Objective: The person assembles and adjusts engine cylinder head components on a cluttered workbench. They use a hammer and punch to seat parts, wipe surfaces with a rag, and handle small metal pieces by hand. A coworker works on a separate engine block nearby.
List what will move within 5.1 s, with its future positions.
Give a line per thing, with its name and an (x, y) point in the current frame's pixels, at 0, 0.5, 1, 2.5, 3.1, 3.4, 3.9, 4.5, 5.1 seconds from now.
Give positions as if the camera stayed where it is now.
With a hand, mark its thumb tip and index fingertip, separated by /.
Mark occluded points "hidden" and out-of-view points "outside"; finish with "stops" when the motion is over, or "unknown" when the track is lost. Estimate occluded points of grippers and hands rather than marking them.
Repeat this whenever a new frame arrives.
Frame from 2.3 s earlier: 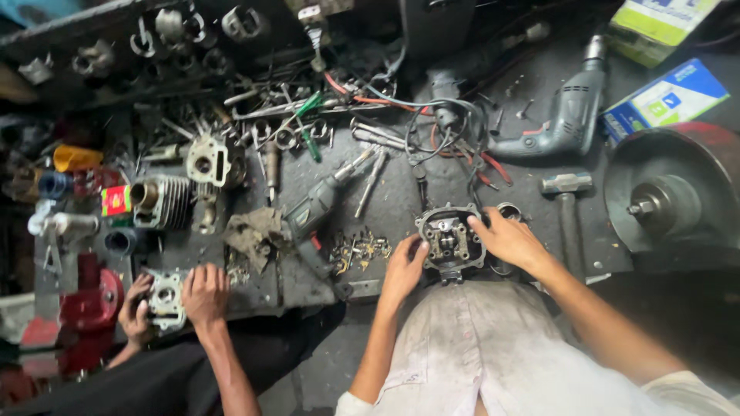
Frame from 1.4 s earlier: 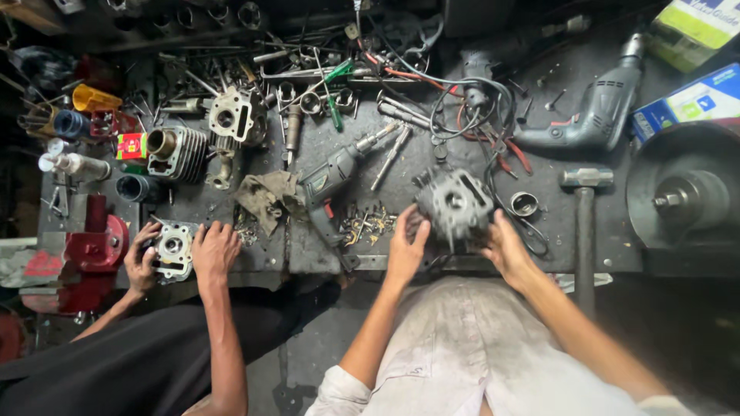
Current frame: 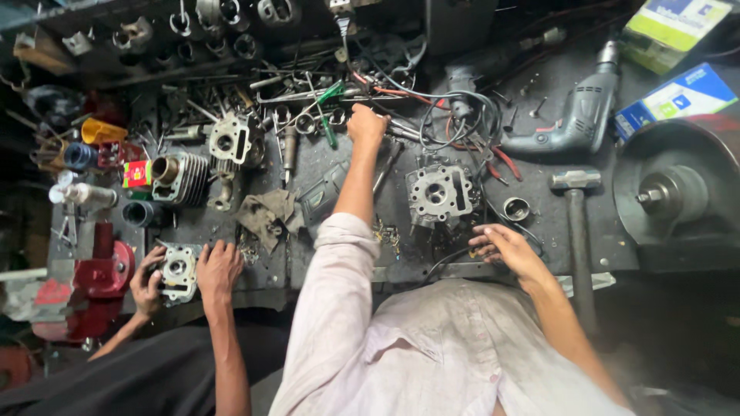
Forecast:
grey aluminium cylinder head: (439, 199) (439, 199) (439, 199) (439, 199) (439, 199) (439, 199) (439, 199) (449, 219) (455, 235)
steel punch: hidden (379, 107) (401, 159) (446, 185) (443, 186) (447, 189) (452, 190) (461, 201) (468, 230)
hammer with dark handle: (577, 216) (577, 216) (577, 216) (556, 208) (571, 145) (507, 190) (506, 196) (525, 183) (534, 225)
left hand: (389, 117)/(360, 116) (393, 109)/(371, 87) (400, 159)/(415, 154) (440, 199)/(440, 190) (438, 199)/(436, 192) (441, 207)/(442, 198) (444, 203)/(443, 192) (449, 216)/(454, 204) (455, 239)/(464, 224)
right hand: (488, 232)/(475, 231) (499, 210)/(489, 209) (490, 195)/(482, 193) (552, 199)/(547, 197) (588, 92)/(538, 122) (477, 172)/(471, 168) (477, 176)/(470, 172) (516, 163)/(506, 167) (512, 210)/(517, 198)

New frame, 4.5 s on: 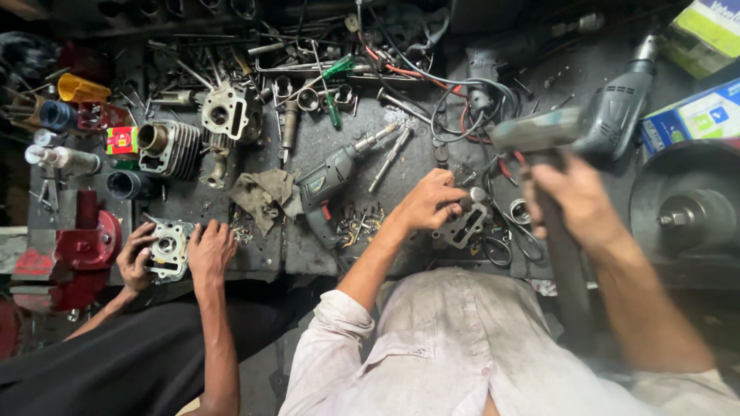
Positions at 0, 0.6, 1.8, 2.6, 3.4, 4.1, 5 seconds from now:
grey aluminium cylinder head: (464, 222) (468, 239) (419, 185) (420, 171) stops
steel punch: (473, 198) (477, 228) (371, 164) (404, 137) (424, 139) (422, 139) (434, 146)
hammer with dark handle: (550, 191) (546, 228) (548, 210) (548, 210) (561, 198) (490, 59) (487, 121)
left hand: (459, 213)/(466, 200) (463, 237)/(473, 222) (397, 166)/(390, 161) (413, 152)/(410, 126) (422, 158)/(422, 144) (418, 159)/(420, 144) (426, 166)/(429, 151)
right hand: (544, 169)/(530, 170) (526, 211)/(531, 198) (448, 175)/(462, 162) (550, 184)/(544, 178) (555, 207)/(564, 206) (486, 65)/(478, 64) (479, 121)/(469, 113)

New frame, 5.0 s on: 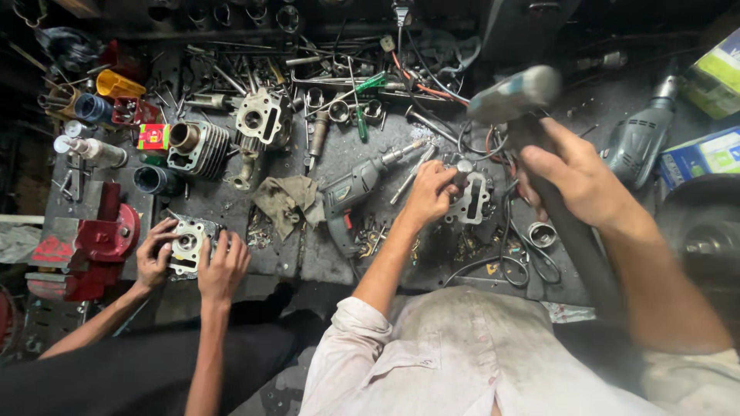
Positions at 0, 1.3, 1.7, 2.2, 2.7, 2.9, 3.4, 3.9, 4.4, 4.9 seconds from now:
steel punch: (461, 171) (466, 177) (387, 184) (417, 269) (428, 267) (432, 265) (434, 218) (453, 131) (470, 126) (470, 126)
hammer with dark handle: (538, 156) (519, 193) (566, 211) (596, 230) (614, 237) stops
small metal valve guide: hidden hidden hidden hidden hidden hidden (473, 250) (475, 245) (478, 240) (480, 234)
left hand: (451, 189)/(456, 176) (454, 193)/(461, 177) (401, 188)/(396, 188) (412, 274)/(417, 263) (421, 273)/(424, 265) (435, 273)/(432, 260) (455, 226)/(439, 211) (442, 127)/(448, 112) (455, 232)/(455, 217) (479, 245)/(478, 226)
right hand: (527, 154)/(515, 146) (509, 176)/(498, 179) (551, 218)/(562, 198) (588, 233)/(608, 221) (496, 243)/(494, 233) (478, 252)/(474, 243) (481, 245)/(471, 256) (479, 265)/(486, 261) (477, 269)/(469, 257) (489, 239)/(491, 228)

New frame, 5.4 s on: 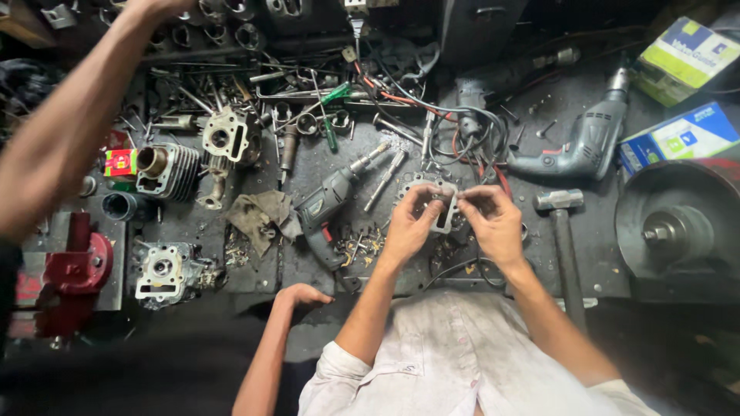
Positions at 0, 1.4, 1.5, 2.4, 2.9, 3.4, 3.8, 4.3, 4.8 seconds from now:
dirty grey-brown rag: (261, 220) (242, 237) (255, 212) (505, 206) (498, 189) (484, 177) (484, 176) (478, 190) (628, 116)
small metal valve guide: (446, 194) (293, 299) (282, 296) hidden hidden (462, 168) (455, 181) (446, 198) (438, 215)
left hand: (442, 203)/(444, 192) (292, 301)/(299, 294) (277, 301)/(287, 292) (484, 201)/(485, 191) (480, 185)/(473, 185) (462, 168)/(466, 184) (461, 168)/(465, 178) (464, 181)/(458, 177) (430, 228)/(430, 215)
right hand: (461, 205)/(465, 196) (277, 195)/(274, 186) (300, 152)/(293, 150) (471, 182)/(466, 170) (490, 157)/(472, 155) (484, 143)/(446, 156) (483, 137)/(448, 158) (458, 168)/(452, 160) (585, 116)/(595, 110)

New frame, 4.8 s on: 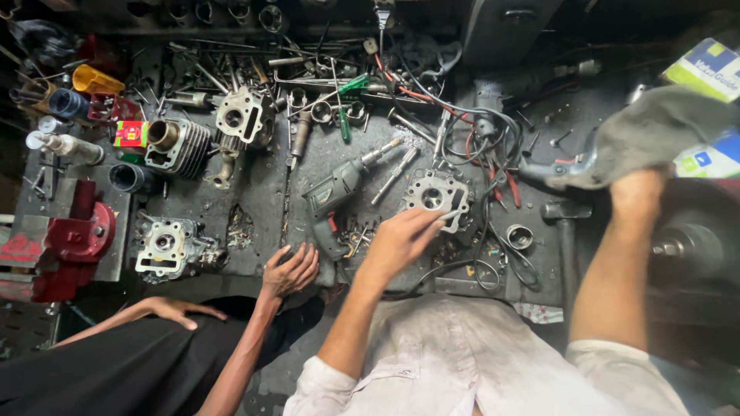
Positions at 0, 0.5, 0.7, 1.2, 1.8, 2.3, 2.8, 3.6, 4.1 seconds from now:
dirty grey-brown rag: (653, 133) (598, 171) stops
small metal valve guide: (449, 215) (422, 233) (418, 234) (415, 237) (350, 250) (324, 272) (330, 262) (366, 230) (469, 240)
small yellow-handled file: hidden hidden hidden hidden hidden hidden hidden (429, 174) (530, 259)
left hand: (440, 228)/(441, 215) (414, 241)/(415, 228) (411, 242)/(412, 229) (411, 247)/(410, 231) (349, 257)/(344, 249) (319, 278)/(318, 275) (324, 270)/(323, 265) (360, 237)/(365, 240) (468, 244)/(463, 234)
right hand: (607, 129)/(618, 124) (428, 240)/(430, 222) (426, 243)/(430, 228) (421, 245)/(424, 233) (373, 225)/(373, 228) (283, 108)/(288, 94) (271, 90)/(281, 89) (417, 164)/(395, 166) (536, 255)/(523, 257)

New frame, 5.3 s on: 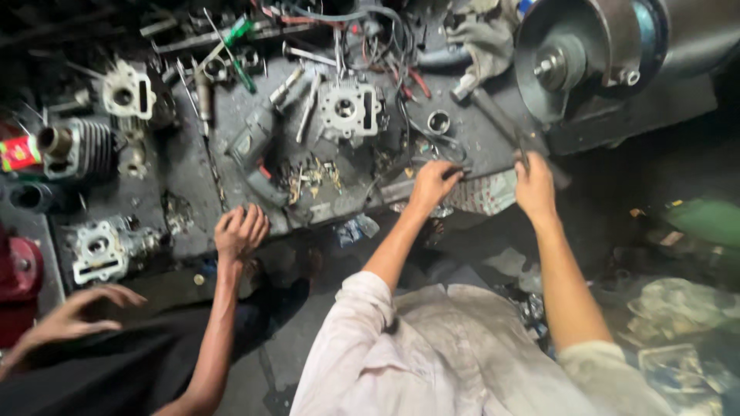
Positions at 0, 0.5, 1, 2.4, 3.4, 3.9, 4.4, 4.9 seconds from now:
small metal valve guide: (461, 171) (468, 170) (470, 172) (472, 166) (478, 167) (476, 166) (474, 166) (475, 172)
small yellow-handled file: (523, 156) (499, 190) (488, 182) (492, 180) (507, 178) (506, 181) stops
right hand: (519, 163)/(521, 151) (492, 188)/(498, 180) (482, 188)/(490, 176) (485, 178)/(490, 169) (496, 175)/(503, 165) (495, 179)/(501, 168) (488, 178)/(494, 168) (487, 182)/(493, 171)

